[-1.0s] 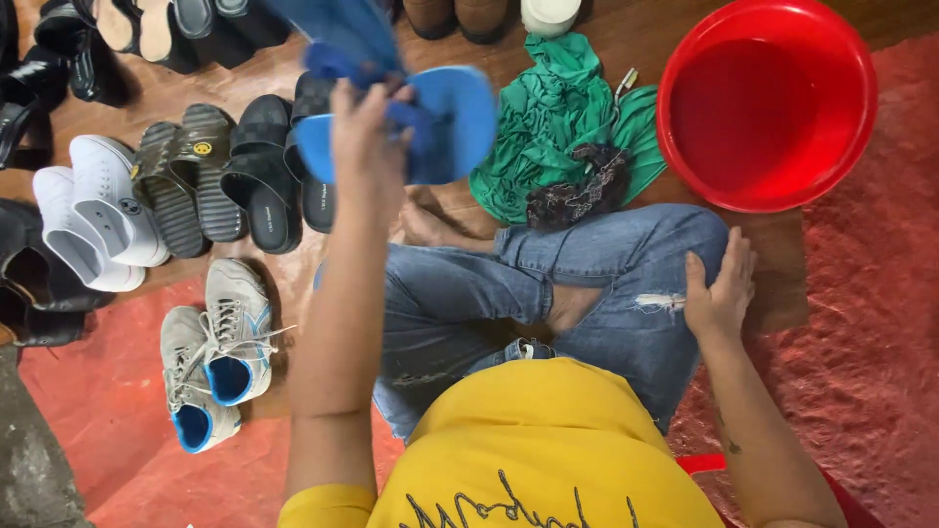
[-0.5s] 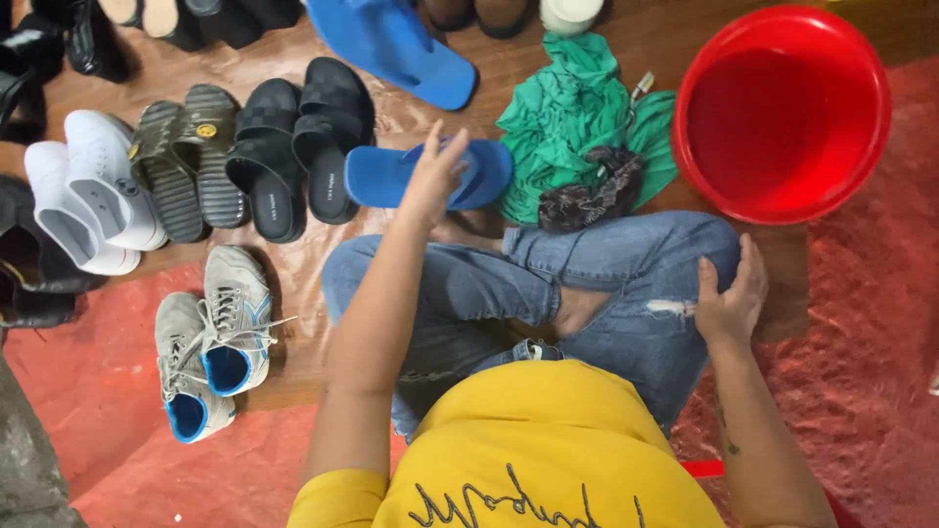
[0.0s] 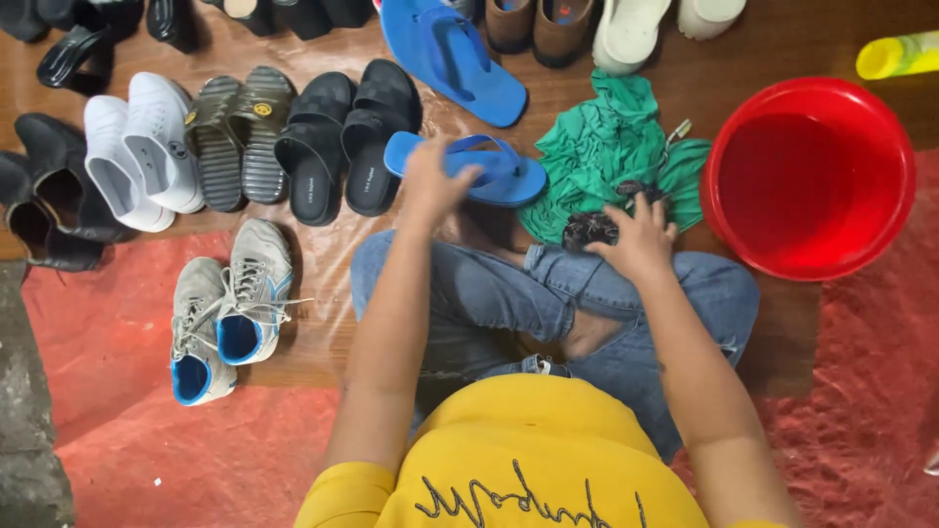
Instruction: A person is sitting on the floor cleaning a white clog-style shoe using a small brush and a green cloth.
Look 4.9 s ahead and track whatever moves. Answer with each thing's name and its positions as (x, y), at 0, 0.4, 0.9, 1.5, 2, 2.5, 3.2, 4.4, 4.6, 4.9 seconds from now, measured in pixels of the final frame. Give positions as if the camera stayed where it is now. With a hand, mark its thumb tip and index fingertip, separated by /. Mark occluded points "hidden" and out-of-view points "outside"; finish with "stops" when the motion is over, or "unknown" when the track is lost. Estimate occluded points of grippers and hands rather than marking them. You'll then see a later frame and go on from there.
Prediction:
blue flip-flop: (469, 169) (480, 164) (505, 148) (551, 178) (546, 180) (546, 180) (546, 180) (561, 188) (565, 191) (571, 173)
blue flip-flop: (452, 56) (452, 56) (452, 56) (452, 56) (452, 56) (444, 56) (470, 137) (480, 144) stops
dark patterned cloth: (609, 220) (665, 232) (852, 349) (799, 319) stops
small white toothbrush: (672, 142) (672, 142) (672, 142) (672, 142) (672, 142) (672, 142) (672, 142) (693, 171) (673, 181) (758, 186)
left hand: (478, 168)/(450, 140) (455, 172)/(415, 147) (448, 180)/(443, 170) (538, 227)/(521, 207) (463, 98)/(433, 91) (457, 90)/(444, 99) (456, 140)/(431, 136) (548, 256)/(511, 243) (546, 254)/(515, 239) (538, 226)/(521, 219)
right hand: (590, 247)/(609, 211) (737, 222)/(747, 222) outside (614, 184)/(623, 183) (602, 183)/(613, 177) (591, 188)/(603, 180) (623, 171)/(653, 161) (640, 186)/(694, 169) (652, 217)/(691, 185) (755, 208)/(770, 198)

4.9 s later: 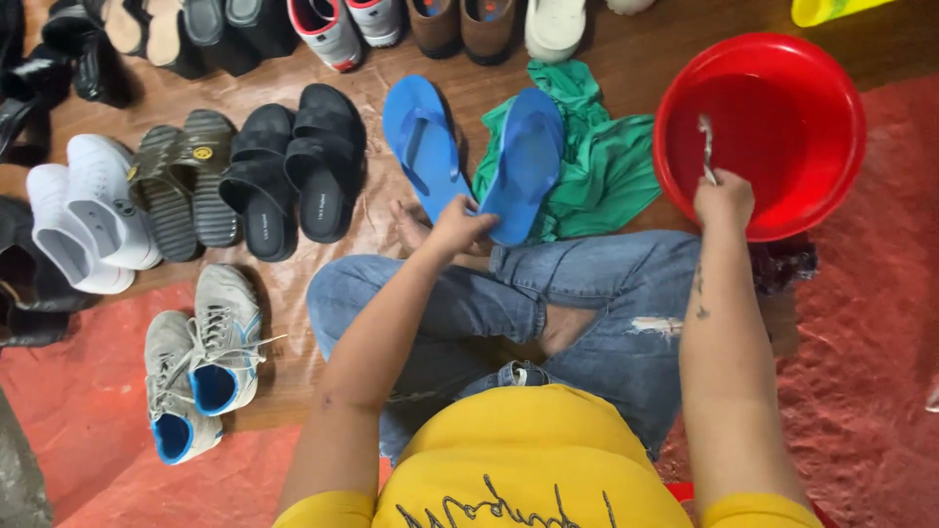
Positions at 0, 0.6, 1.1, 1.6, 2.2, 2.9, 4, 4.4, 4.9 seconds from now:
blue flip-flop: (522, 164) (516, 152) (501, 145) (505, 149) (506, 146) (498, 145) (516, 150) (521, 153) (523, 152)
small white toothbrush: (707, 151) (724, 121) (503, 185) (479, 204) (481, 193) (491, 209) (539, 152) (530, 168) (554, 169)
left hand: (494, 222)/(478, 217) (472, 185)/(469, 180) (453, 183)/(453, 182) (445, 184)/(450, 183) (453, 185)/(458, 185) (439, 178)/(445, 177) (468, 194)/(469, 194) (478, 201)/(476, 201) (493, 216)/(484, 211)
right hand: (706, 173)/(720, 162) (720, 164)/(721, 159) (540, 228)/(529, 200) (522, 236)/(505, 211) (519, 225)/(503, 203) (528, 248)/(513, 227) (550, 195)/(544, 178) (550, 210)/(541, 189) (560, 210)/(557, 193)

